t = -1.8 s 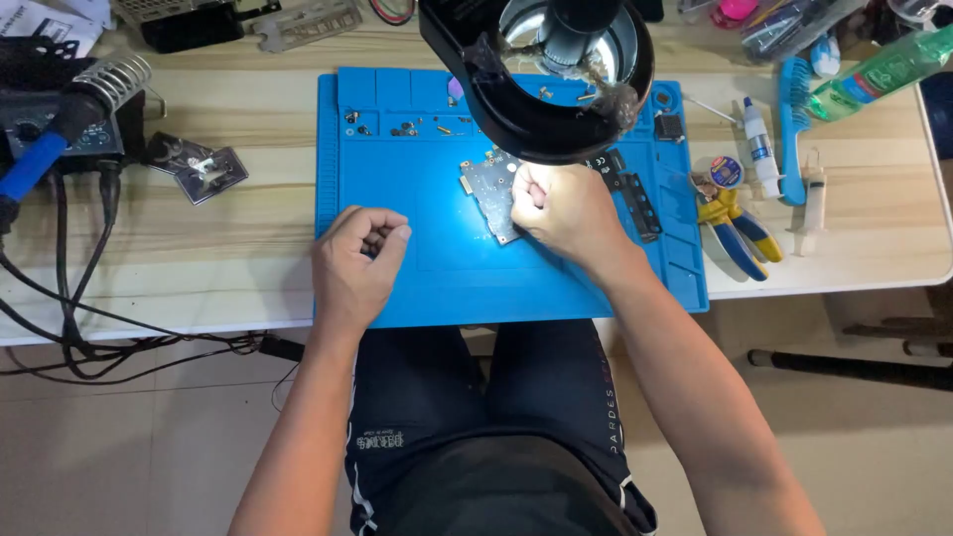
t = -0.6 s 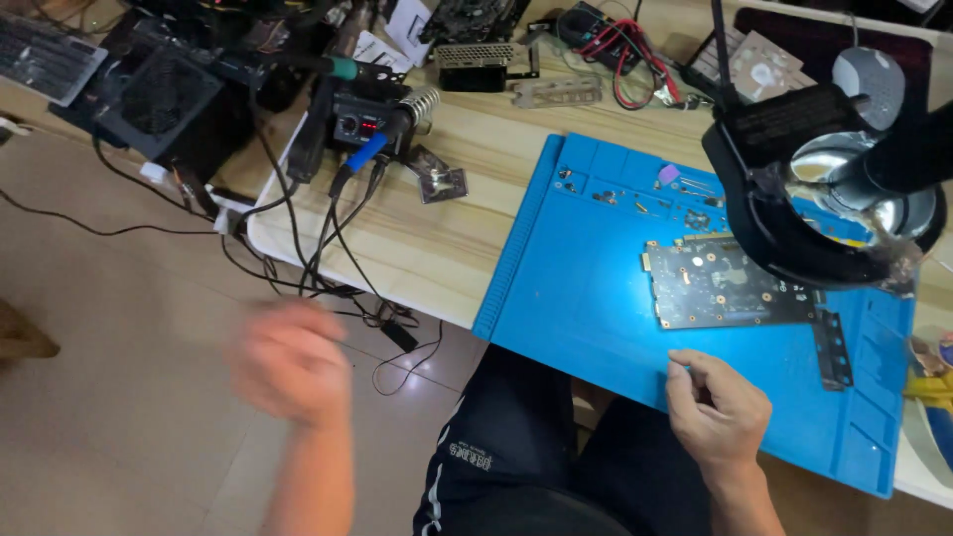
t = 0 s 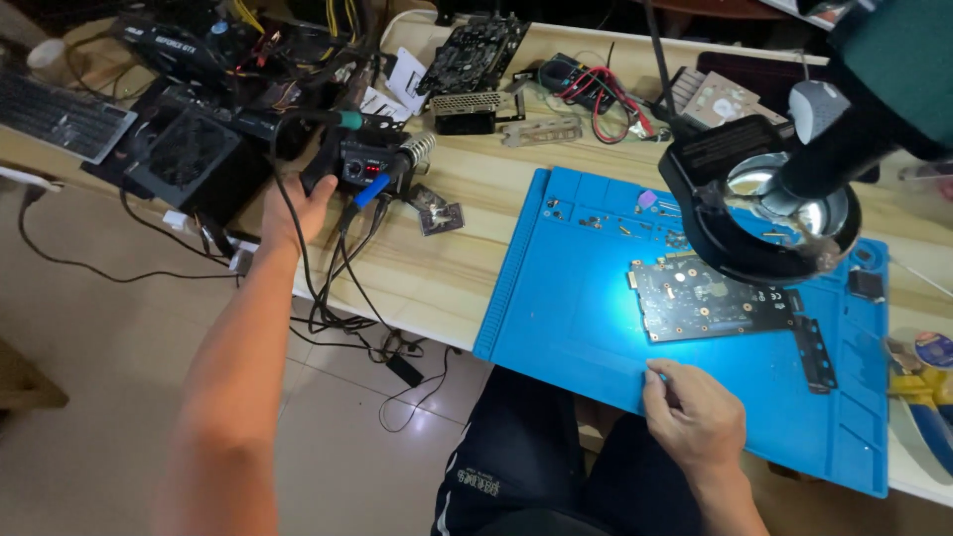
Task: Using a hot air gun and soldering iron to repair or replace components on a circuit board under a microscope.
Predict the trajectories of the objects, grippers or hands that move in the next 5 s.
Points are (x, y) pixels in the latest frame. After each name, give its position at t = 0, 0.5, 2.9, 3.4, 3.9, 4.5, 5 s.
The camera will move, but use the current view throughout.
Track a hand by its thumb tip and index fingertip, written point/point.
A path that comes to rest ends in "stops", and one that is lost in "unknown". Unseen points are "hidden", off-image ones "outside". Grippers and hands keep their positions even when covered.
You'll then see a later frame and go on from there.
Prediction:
black hot air gun: (322, 156) (231, 172) hidden (36, 496) (174, 479) (505, 497) (541, 378)
blue-handled soldering iron: (378, 182) (378, 182) (378, 182) (384, 195) (620, 393) (589, 458) (794, 388)
left hand: (332, 176)/(311, 193) (225, 219)/(223, 234) unknown
right hand: (653, 372)/(648, 366) (651, 372)/(644, 370) (403, 218)/(403, 167) (376, 183)/(370, 173) (599, 361)/(604, 349) (582, 492)/(573, 470) (774, 376)/(784, 353)

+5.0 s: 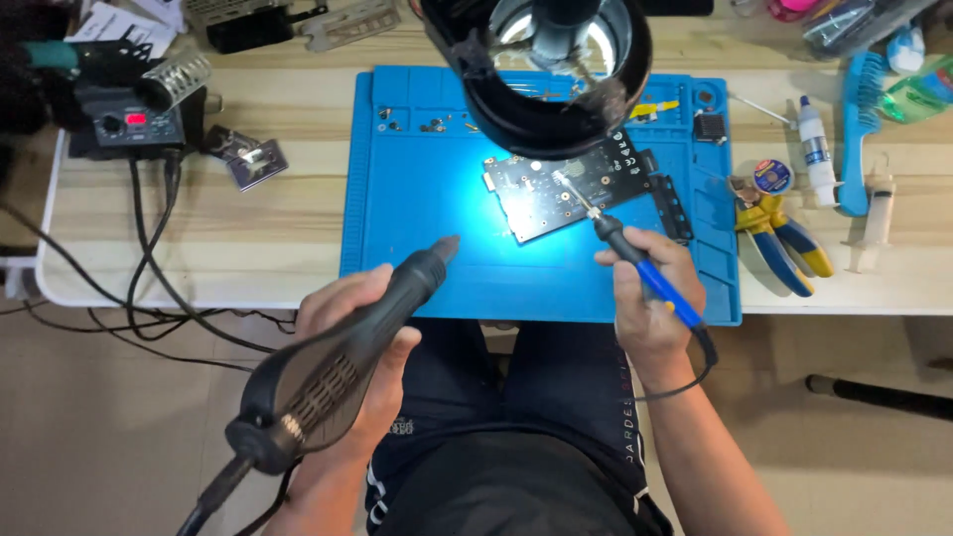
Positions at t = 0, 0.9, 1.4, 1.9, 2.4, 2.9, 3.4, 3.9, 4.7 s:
black hot air gun: (345, 354) (405, 225) (424, 213) (423, 208) (412, 210) (420, 210) (431, 212) stops
blue-handled soldering iron: (643, 268) (639, 232) (636, 232) (630, 234) (645, 237) (649, 228) (640, 234) (618, 239) (631, 236)
left hand: (412, 334)/(384, 286) (481, 225)/(446, 178) (496, 217)/(463, 173) (500, 215)/(465, 171) (489, 215)/(456, 171) (493, 211)/(459, 168) (507, 218)/(469, 172) stops
right hand: (622, 262)/(629, 235) (607, 212)/(609, 201) (605, 212)/(603, 208) (596, 214)/(597, 209) (612, 209)/(620, 197) (612, 214)/(613, 196) (608, 214)/(613, 208) (586, 218)/(593, 213) (602, 210)/(606, 206)

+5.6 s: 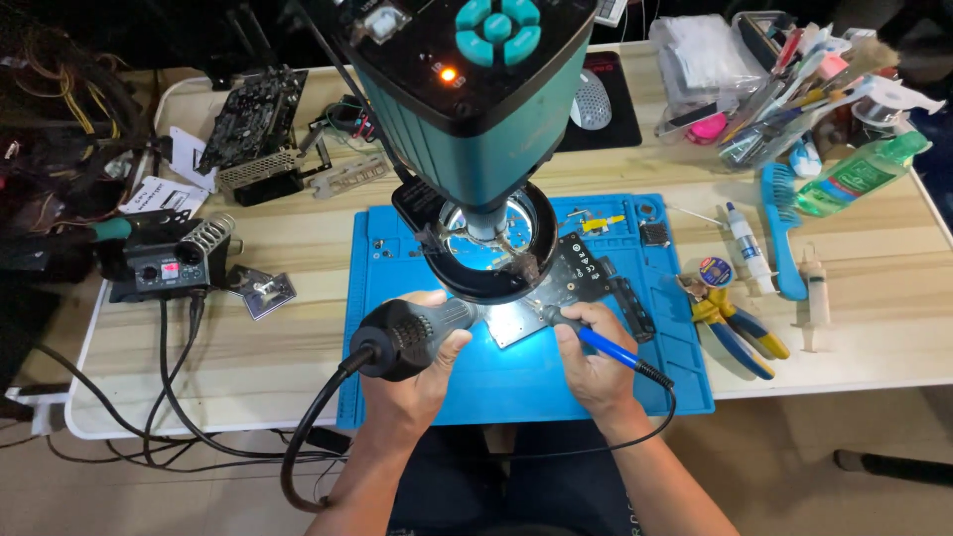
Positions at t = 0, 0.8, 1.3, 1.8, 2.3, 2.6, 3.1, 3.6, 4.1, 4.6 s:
blue-handled soldering iron: (590, 337) (591, 333) (593, 334) (593, 334) (593, 333) (594, 333) (597, 331) (604, 323) stops
right hand: (560, 319)/(564, 313) (563, 316)/(565, 310) (566, 316)/(568, 310) (565, 314)/(567, 311) (565, 315)/(568, 310) (566, 315)/(568, 311) (569, 314)/(572, 308) (570, 305)/(572, 298) stops

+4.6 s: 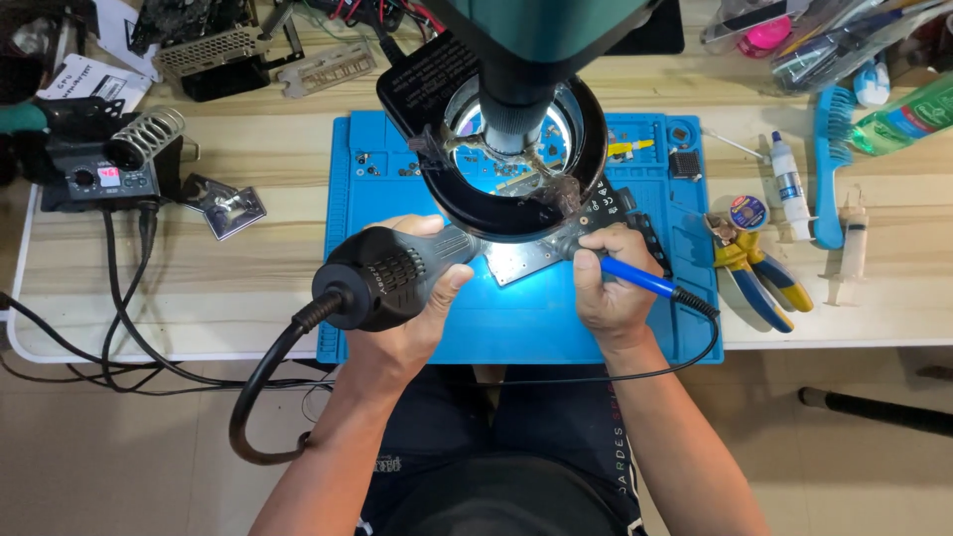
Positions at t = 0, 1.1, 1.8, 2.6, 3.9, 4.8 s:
black hot air gun: (389, 271) (408, 257) (396, 257) (397, 255) (392, 244) (391, 245)
left hand: (471, 270)/(438, 235) (479, 258)/(440, 237) (469, 265)/(430, 232) (477, 260)/(437, 231) (458, 252)/(434, 231) (461, 254)/(427, 225)

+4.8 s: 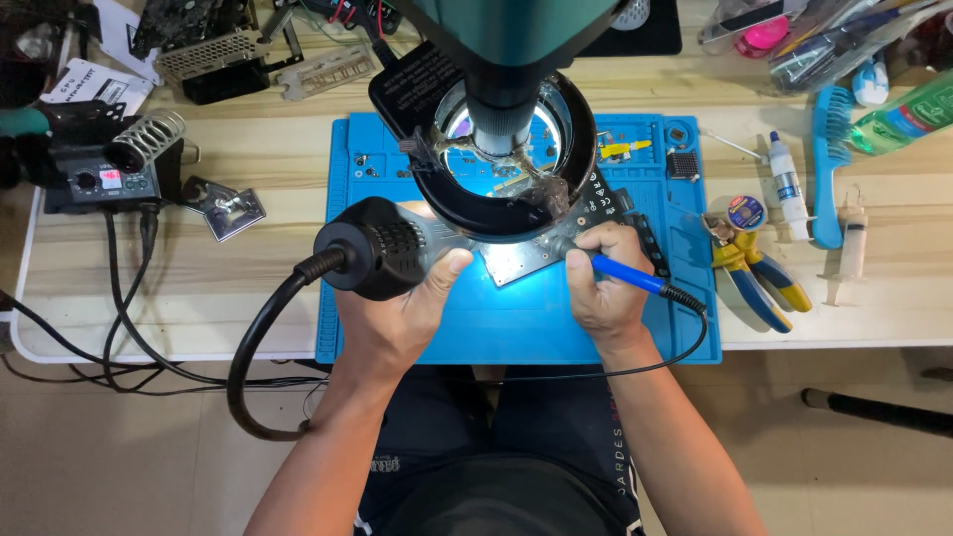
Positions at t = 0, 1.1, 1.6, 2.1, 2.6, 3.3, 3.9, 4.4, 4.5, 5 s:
blue-handled soldering iron: (606, 265) (590, 284) (590, 283) (596, 280) (591, 279) (584, 285) (586, 285) (586, 289) stops
right hand: (577, 243)/(583, 245) (558, 263)/(568, 265) (557, 262)/(567, 263) (563, 259)/(572, 259) (558, 259)/(567, 260) (550, 264)/(559, 264) (552, 265)/(561, 265) (553, 268)/(558, 269) stops

